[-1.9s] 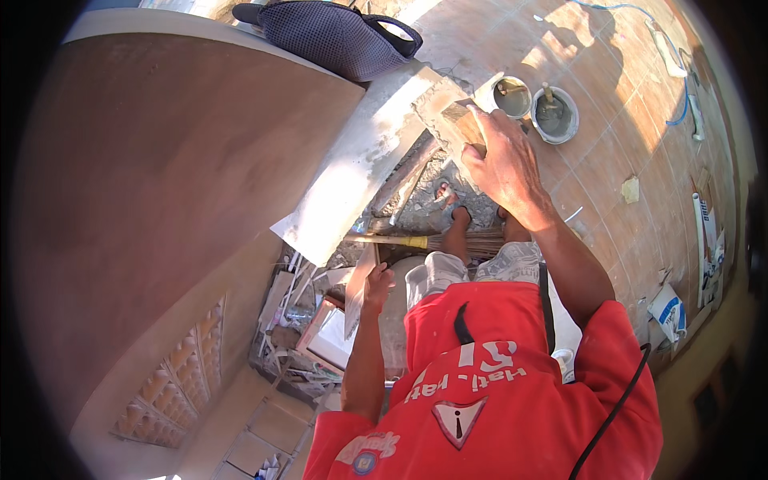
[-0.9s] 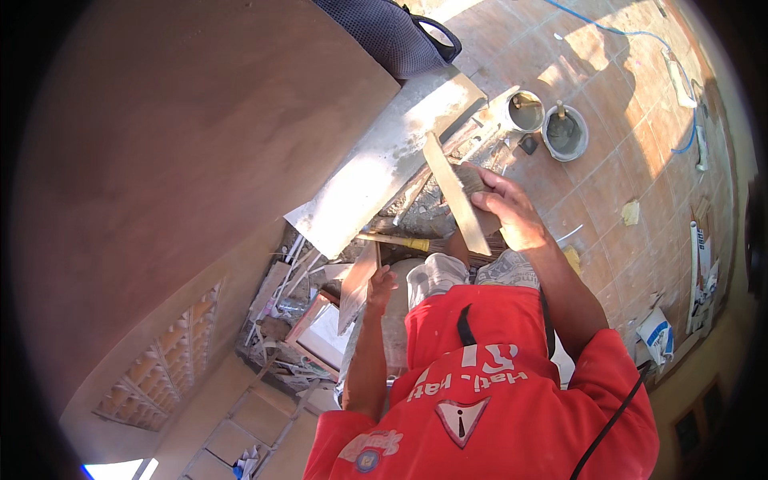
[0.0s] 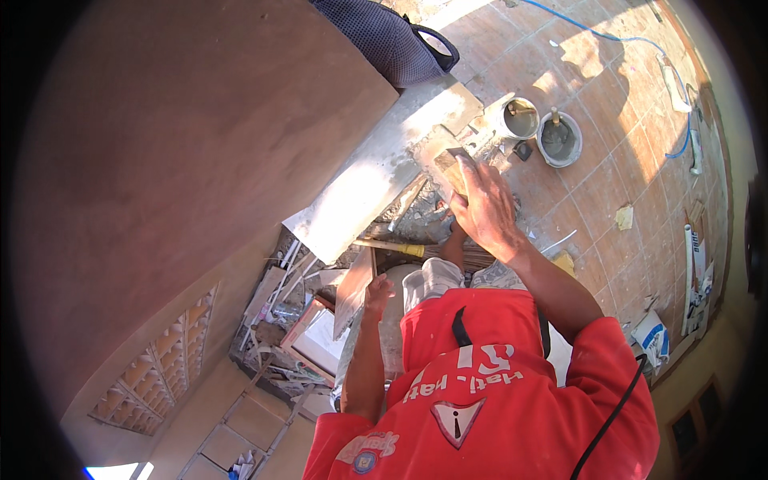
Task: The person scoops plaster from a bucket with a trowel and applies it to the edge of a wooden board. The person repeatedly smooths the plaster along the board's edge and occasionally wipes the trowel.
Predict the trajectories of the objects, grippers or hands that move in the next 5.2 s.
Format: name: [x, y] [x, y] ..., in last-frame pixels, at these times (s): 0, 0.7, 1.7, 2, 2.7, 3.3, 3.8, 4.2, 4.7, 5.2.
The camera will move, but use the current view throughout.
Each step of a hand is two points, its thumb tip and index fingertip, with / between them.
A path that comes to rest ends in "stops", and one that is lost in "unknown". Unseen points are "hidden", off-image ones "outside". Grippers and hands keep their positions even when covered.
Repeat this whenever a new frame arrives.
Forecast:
plastering trowel with wooden handle: [450, 168] [418, 189] [492, 193] [472, 205] [419, 194] [522, 198] [576, 190] [556, 155] [541, 158] [540, 160]
left hand: [387, 280]/[385, 275] [385, 279]/[383, 273] [388, 273]/[385, 267] [387, 267]/[384, 261] [396, 303]/[394, 298] [395, 274]/[391, 267] [421, 240]/[415, 235] [486, 256]/[476, 255] [511, 248]/[498, 248] [510, 246]/[497, 247]
right hand: [458, 195]/[462, 160] [439, 211]/[439, 174] [506, 200]/[508, 161] [478, 213]/[480, 188] [419, 193]/[424, 173] [537, 200]/[518, 189] [588, 186]/[577, 181] [565, 154]/[559, 155] [548, 154]/[545, 156] [546, 154]/[542, 155]

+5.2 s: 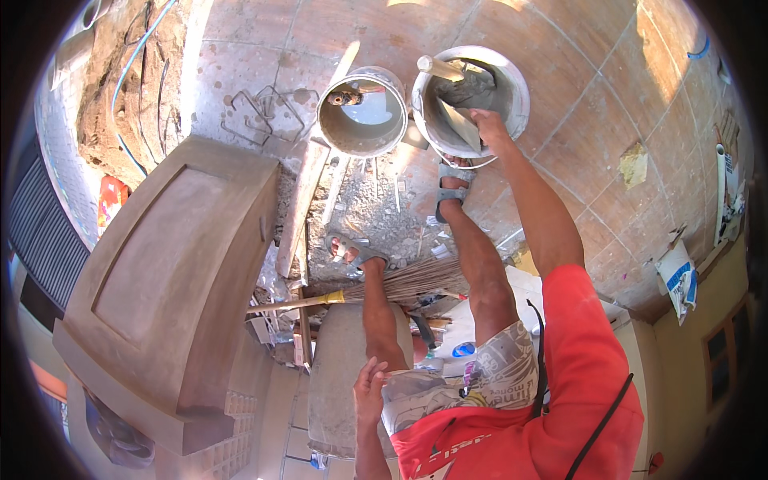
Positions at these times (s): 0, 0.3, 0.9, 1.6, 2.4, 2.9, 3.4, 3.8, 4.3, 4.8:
plastering trowel with wooden handle: [462, 125] [469, 128] [390, 402] [218, 462] [219, 456] [213, 456] [204, 455] [206, 456] [209, 449] [245, 478]
left hand: [380, 372]/[374, 359] [378, 369]/[372, 354] [354, 376]/[348, 357] [289, 373]/[289, 358] [282, 369]/[282, 356] [283, 371]/[283, 356] [281, 368]/[282, 354] [280, 368]/[281, 354] [278, 365]/[280, 353] [285, 374]/[286, 361]
right hand: [470, 112]/[466, 112] [488, 118]/[479, 117] [415, 432]/[383, 361] [251, 468]/[220, 475] [245, 461]/[217, 465] [237, 462]/[209, 464] [230, 460]/[205, 462] [232, 460]/[207, 464] [233, 453]/[210, 457] outside/[236, 473]

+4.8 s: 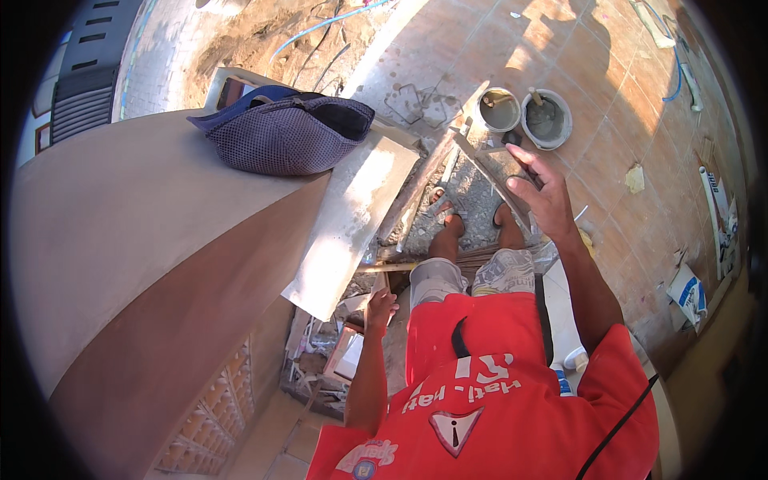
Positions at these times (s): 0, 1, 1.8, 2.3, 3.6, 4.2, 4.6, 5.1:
plastering trowel with wooden handle: [496, 175] [435, 164] [431, 164] [462, 166] [453, 158] [459, 156] [460, 155] [407, 203]
left hand: [388, 295]/[387, 289] [428, 309]/[423, 305] [427, 298]/[421, 295] [427, 293]/[424, 286] [418, 286]/[416, 278] [422, 290]/[420, 283] [413, 291]/[411, 285] [409, 291]/[407, 284]
right hand: [505, 185]/[501, 152] [453, 163]/[441, 137] [450, 161]/[437, 134] [486, 186]/[479, 147] [473, 158]/[463, 126] [462, 152]/[453, 127] [470, 163]/[470, 129] [411, 219]/[425, 179]

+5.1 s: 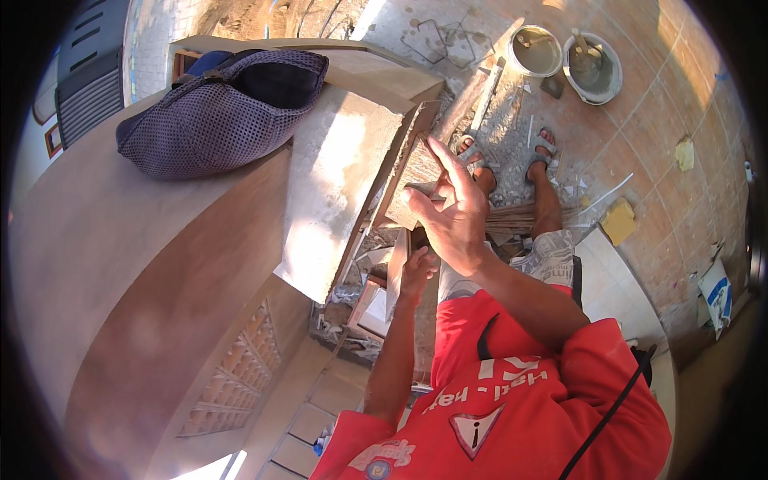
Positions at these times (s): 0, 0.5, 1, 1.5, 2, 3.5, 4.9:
plastering trowel with wooden handle: [406, 174] [411, 196] [465, 181] [439, 111] [436, 109] [444, 105] [407, 149]
left hand: [427, 258]/[426, 248] [426, 257]/[424, 247] [435, 256]/[432, 245] [472, 237]/[467, 228] [474, 242]/[471, 235] [474, 235]/[469, 228] [452, 213]/[450, 201]
right hand: [411, 195]/[430, 142] [405, 217]/[427, 163] [471, 203]/[481, 157] [474, 113]/[446, 69] [469, 110]/[442, 68] [468, 105]/[444, 68] [452, 195]/[416, 141]

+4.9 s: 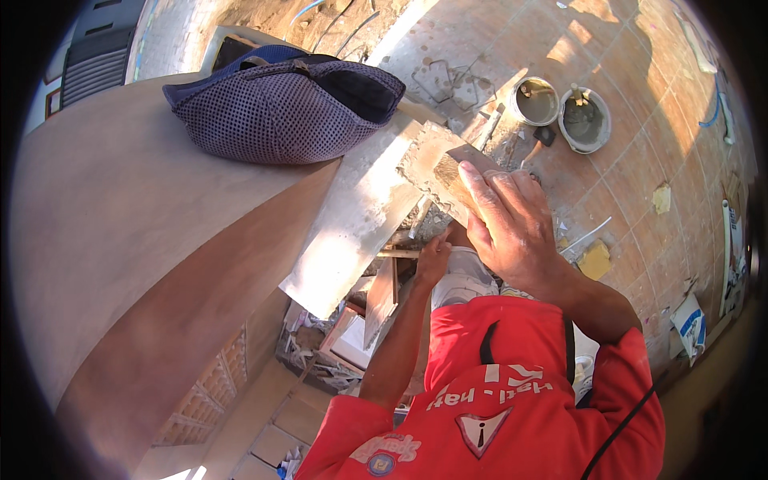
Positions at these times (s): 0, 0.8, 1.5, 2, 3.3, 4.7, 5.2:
plastering trowel with wooden handle: [454, 178] [515, 163] [493, 155] [483, 148] [459, 150] [451, 140] [468, 138]
left hand: [450, 244]/[447, 233] [456, 248]/[452, 237] [464, 256]/[459, 246] [464, 256]/[459, 246] [460, 258]/[454, 248] [465, 258]/[459, 248] [469, 256]/[462, 245]
right hand: [482, 221]/[469, 171] [540, 179]/[533, 132] [498, 153]/[486, 119] [497, 149]/[484, 117] [483, 152]/[468, 119] [475, 140]/[457, 107] [491, 140]/[473, 106]

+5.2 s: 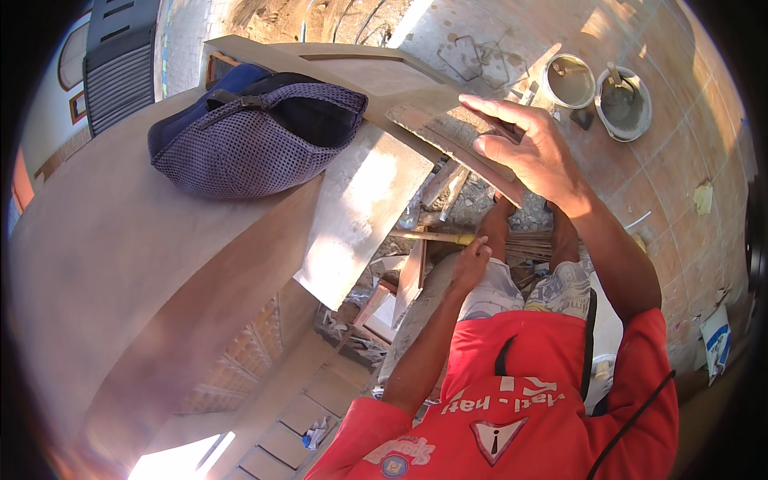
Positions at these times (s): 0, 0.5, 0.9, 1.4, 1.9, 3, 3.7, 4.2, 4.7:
plastering trowel with wooden handle: [460, 142] [479, 163] [503, 158] [424, 205] [400, 229] [409, 178] [471, 140] [474, 154] [448, 221]
left hand: [488, 250]/[483, 238] [492, 250]/[488, 238] [492, 245]/[487, 233] [483, 238]/[481, 225] [475, 235]/[472, 222] [467, 238]/[465, 228] [472, 250]/[470, 241] [482, 252]/[478, 242] [473, 244]/[469, 234]
right hand: [485, 144]/[466, 103] [508, 164]/[487, 123] [538, 192]/[530, 135] [465, 240]/[431, 209] [449, 250]/[411, 219] [450, 211]/[409, 172] [495, 145]/[483, 96] [499, 153]/[484, 115] [451, 240]/[467, 195]

